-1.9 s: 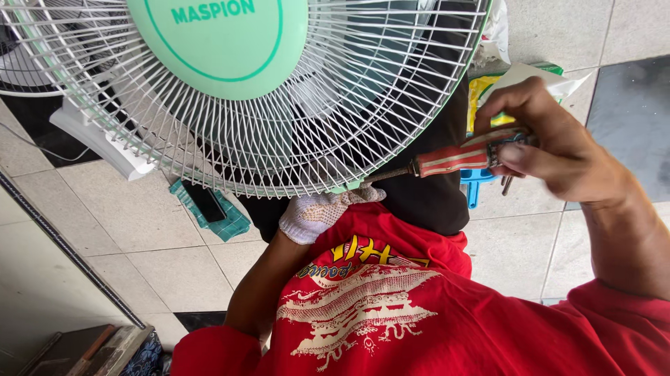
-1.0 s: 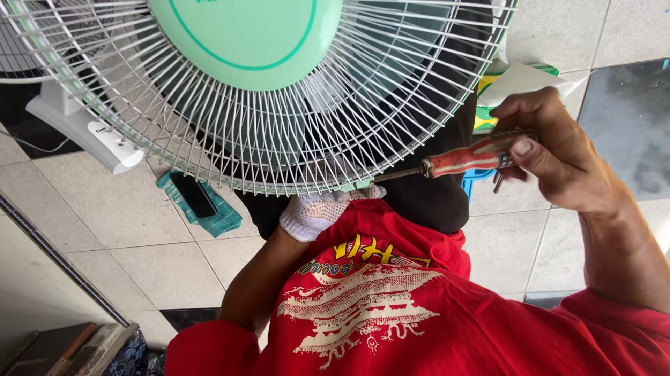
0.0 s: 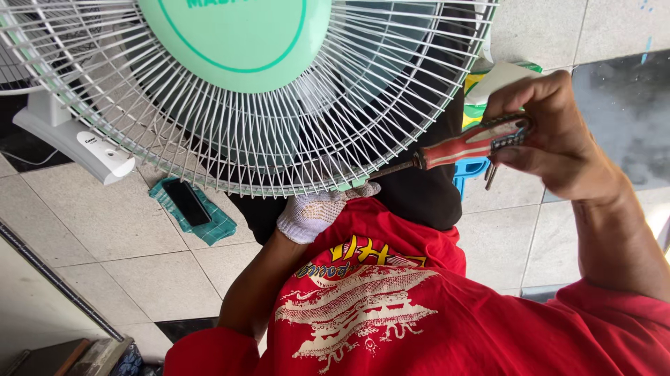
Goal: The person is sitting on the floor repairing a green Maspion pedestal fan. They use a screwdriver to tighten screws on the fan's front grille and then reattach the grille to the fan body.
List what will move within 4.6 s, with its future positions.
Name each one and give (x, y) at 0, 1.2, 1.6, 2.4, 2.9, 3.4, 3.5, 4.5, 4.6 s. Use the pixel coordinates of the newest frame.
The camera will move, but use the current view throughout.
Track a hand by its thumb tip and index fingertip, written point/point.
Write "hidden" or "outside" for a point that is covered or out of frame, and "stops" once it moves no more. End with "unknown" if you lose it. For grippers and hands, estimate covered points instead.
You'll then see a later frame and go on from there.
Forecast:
green and white Maspion fan: (246, 42) (260, 32) (276, 38) (279, 31) (282, 26) (289, 25) (290, 29) (288, 36) (291, 34)
left hand: (310, 165)/(341, 176) (331, 182)/(343, 168) (341, 187)/(349, 170) (342, 185)/(356, 166) (341, 185)/(355, 167) (347, 189)/(353, 170) stops
right hand: (507, 148)/(513, 113) (501, 146)/(505, 117) (501, 160)/(503, 125) (514, 151)/(503, 119) (507, 148)/(506, 115) (512, 165)/(519, 123) (519, 160)/(516, 120) (506, 167)/(514, 127) (507, 166)/(512, 126)

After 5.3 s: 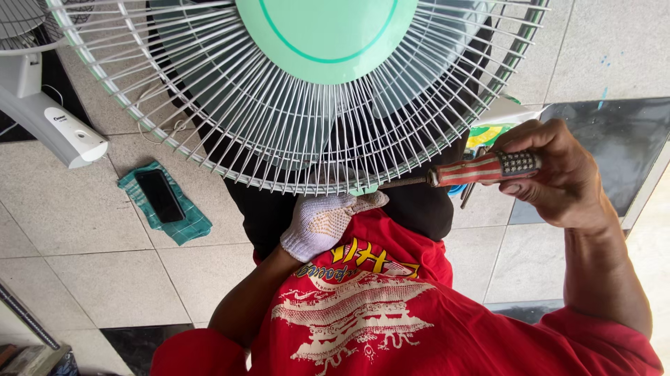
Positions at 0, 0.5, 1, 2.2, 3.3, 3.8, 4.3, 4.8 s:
green and white Maspion fan: (312, 40) (314, 34) (318, 34) outside (385, 1) outside outside outside
red-handled screwdriver: (461, 173) (461, 171) (467, 172) (518, 26) hidden hidden hidden hidden
left hand: (347, 196)/(357, 181) (346, 197)/(353, 180) (349, 201)/(349, 184) (361, 181)/(375, 164) (102, 98)/(111, 50) (31, 32)/outside outside outside
right hand: (506, 183)/(514, 146) (508, 182)/(509, 148) (518, 189)/(524, 152) (540, 42)/(545, 26) outside outside outside outside

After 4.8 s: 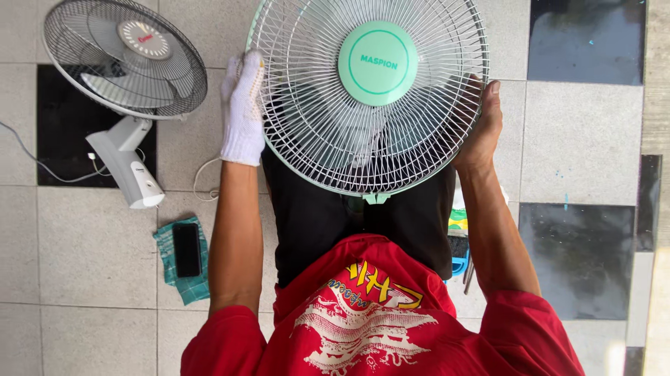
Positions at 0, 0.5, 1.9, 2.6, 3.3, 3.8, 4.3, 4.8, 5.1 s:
green and white Maspion fan: (370, 81) (363, 85) (364, 20) (366, 32) (369, 40) (364, 49) (352, 60) stops
left hand: (250, 59)/(261, 58) (260, 66)/(249, 65) outside outside outside (291, 14)/(302, 17) (297, 4)/(302, 11) (301, 0)/(298, 16) (294, 10)/(290, 21)
right hand: (498, 85)/(458, 78) (489, 80)/(457, 76) (478, 12)/(454, 5) (437, 69)/(430, 65) (430, 79)/(425, 72) (417, 80)/(416, 80) (401, 97)/(390, 96) (398, 95)/(384, 95) (392, 96)/(382, 97)

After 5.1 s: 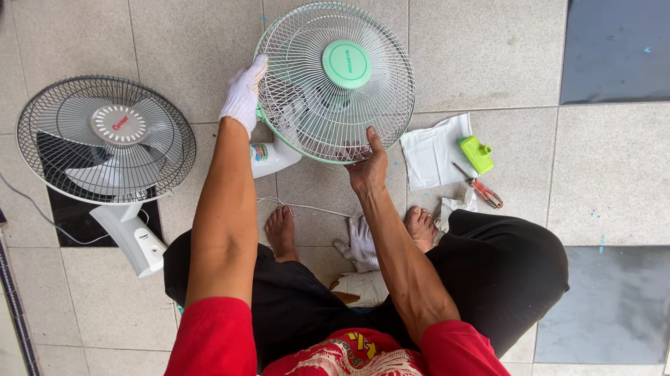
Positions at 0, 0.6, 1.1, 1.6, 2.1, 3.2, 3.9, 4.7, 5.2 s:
green and white Maspion fan: (331, 92) (334, 96) (338, 88) (342, 91) (348, 89) (330, 82) (333, 78) (333, 78) (345, 99)
white power cord with plug: (314, 209) (314, 209) (314, 209) (295, 201) (330, 140) (312, 206) (217, 34) (226, 141) (226, 141)
left hand: (263, 57)/(263, 63) (258, 61)/(265, 63) (324, 171)/(320, 179) (353, 200)/(349, 201) (333, 170)/(331, 176) (377, 202)/(382, 196) (218, 69)/(221, 66) (271, 36)/(277, 55) (292, 126)/(301, 127)
right hand: (373, 130)/(365, 127) (370, 129)/(366, 131) (383, 107)/(383, 113) (393, 103)/(382, 112) (405, 109)/(387, 125) (395, 79)/(387, 95) (411, 112)/(400, 118) (411, 102)/(398, 107) (424, 75)/(421, 77)

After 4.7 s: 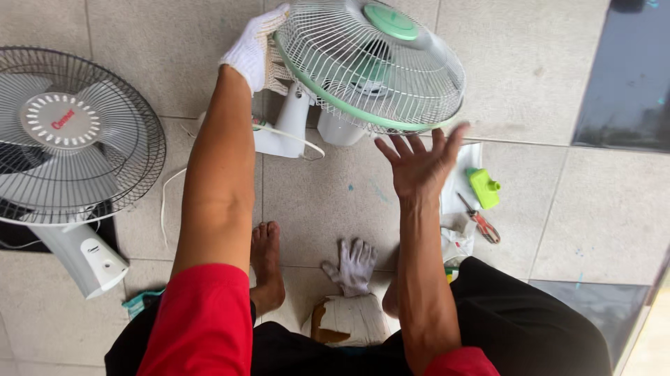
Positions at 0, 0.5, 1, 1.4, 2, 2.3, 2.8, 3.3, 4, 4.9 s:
green and white Maspion fan: (358, 81) (372, 115) (374, 129) (374, 123) (383, 119) (397, 118) (390, 129) (396, 127) (392, 137) (385, 149)
white power cord with plug: (262, 128) (262, 128) (262, 128) (262, 128) (262, 128) (262, 128) (262, 128) (262, 128) (262, 128) (282, 251)
left hand: (284, 16)/(286, 33) (304, 147)/(313, 144) (356, 201)/(355, 191) (381, 193)/(374, 180) (296, 121)/(307, 112) (325, 115)/(328, 110) (292, 135)/(293, 128) (313, 245)/(312, 228) (341, 267)/(339, 251) (318, 257)/(318, 252)
right hand: (460, 141)/(434, 131) (477, 101)/(467, 95) (469, 53)/(445, 50) (462, 53)/(455, 55) (473, 74)/(471, 66) (497, 95)/(473, 90) (483, 123)/(464, 118) (475, 143)/(450, 140) (430, 182)/(413, 167) (333, 262)/(321, 248)

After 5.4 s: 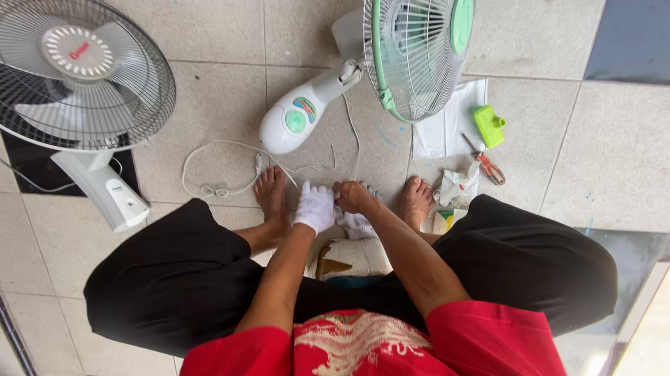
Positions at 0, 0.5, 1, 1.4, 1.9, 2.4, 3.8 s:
green and white Maspion fan: (393, 57) (393, 57) (393, 57) (393, 57) (416, 36) (406, 43) (422, 77)
white power cord with plug: (293, 182) (306, 185) (310, 42) (326, 121) (286, 84) stops
left hand: (336, 207)/(331, 192) (256, 197)/(264, 187) (245, 59)/(247, 49) (251, 110)/(251, 51) (396, 72)/(362, 25) (372, 58)/(356, 19) (320, 116)/(302, 70)
right hand: (337, 202)/(334, 191) (365, 156)/(362, 159) (393, 149)/(392, 146) (424, 139)/(436, 136) (411, 107)/(443, 79) (400, 117)/(420, 94) (554, 127)/(533, 155)

